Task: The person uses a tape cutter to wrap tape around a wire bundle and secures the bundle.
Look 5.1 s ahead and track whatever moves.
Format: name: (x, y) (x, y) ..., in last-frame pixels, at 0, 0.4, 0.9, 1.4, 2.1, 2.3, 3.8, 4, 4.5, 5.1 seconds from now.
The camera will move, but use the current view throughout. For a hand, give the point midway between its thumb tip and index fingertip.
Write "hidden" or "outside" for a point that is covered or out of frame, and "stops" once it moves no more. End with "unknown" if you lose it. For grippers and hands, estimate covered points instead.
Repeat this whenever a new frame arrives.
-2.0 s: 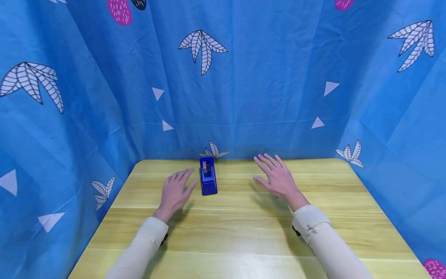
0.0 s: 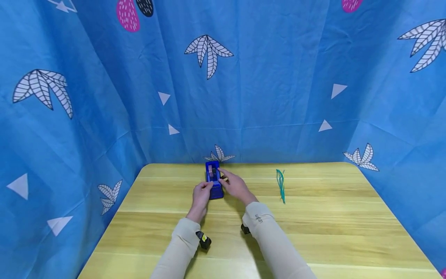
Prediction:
strip of clear tape: hidden hidden hidden (212, 176) (213, 176) (213, 176) (214, 180) (214, 181) (214, 186) (216, 193)
left hand: (215, 182) (214, 182) (214, 182) (216, 175) (215, 177) (216, 177) (217, 184) (218, 187) (220, 196) (223, 211)

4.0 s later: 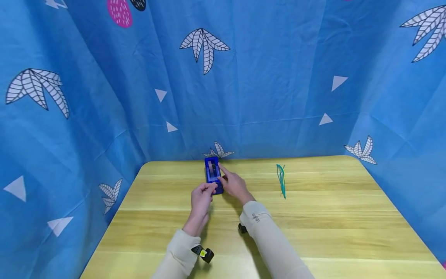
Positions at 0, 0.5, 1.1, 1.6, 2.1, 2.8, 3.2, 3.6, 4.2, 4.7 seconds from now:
strip of clear tape: (213, 178) (214, 183) (216, 190) (218, 197) (219, 206) (220, 210) stops
left hand: (218, 184) (220, 193) (223, 208) (226, 221) (229, 237) (231, 243) stops
right hand: (220, 170) (220, 169) (220, 169) (220, 169) (220, 169) (219, 169) (219, 169) (220, 169) (220, 169) (231, 172)

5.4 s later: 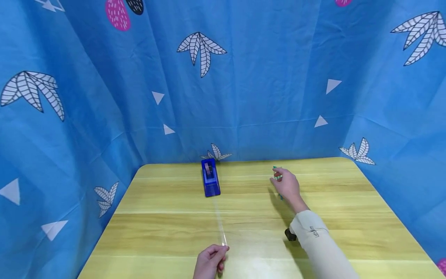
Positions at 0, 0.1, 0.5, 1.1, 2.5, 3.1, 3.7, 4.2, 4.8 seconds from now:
green and yellow wire bundle: (277, 178) (277, 178) (277, 178) (278, 182) (270, 185) (270, 185) (269, 188) stops
right hand: (272, 173) (277, 175) (283, 180) (279, 186) (277, 189) (280, 190) (278, 190) (284, 193) (284, 194)

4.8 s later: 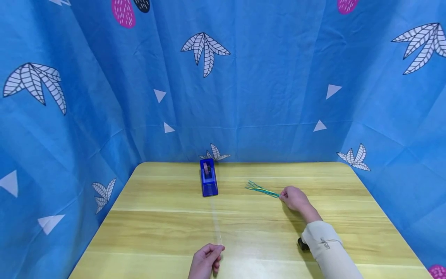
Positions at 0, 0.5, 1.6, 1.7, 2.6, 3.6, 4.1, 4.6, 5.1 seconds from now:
green and yellow wire bundle: (268, 192) (268, 192) (264, 193) (264, 193) (266, 191) (266, 189) (262, 191) (259, 196) (251, 203)
right hand: (281, 196) (277, 196) (276, 197) (276, 196) (274, 193) (273, 191) (271, 193) (267, 198) (260, 203)

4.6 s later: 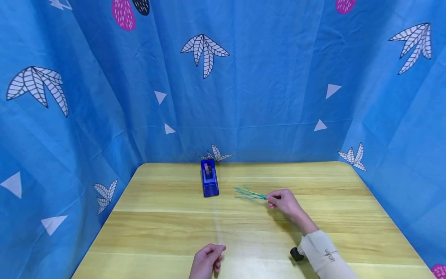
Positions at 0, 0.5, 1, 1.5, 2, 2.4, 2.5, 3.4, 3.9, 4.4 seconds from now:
green and yellow wire bundle: (259, 196) (252, 203) (239, 213) (228, 223) (222, 231) (220, 235) (219, 235) stops
right hand: (268, 198) (260, 203) (249, 212) (239, 222) (234, 229) (232, 232) (231, 233) stops

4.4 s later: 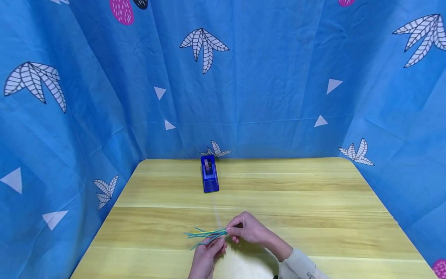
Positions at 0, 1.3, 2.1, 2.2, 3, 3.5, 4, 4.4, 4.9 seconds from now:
left hand: (226, 236) (221, 233) (221, 231) (221, 231) (220, 228) (221, 230) (223, 231) (222, 230) (218, 233)

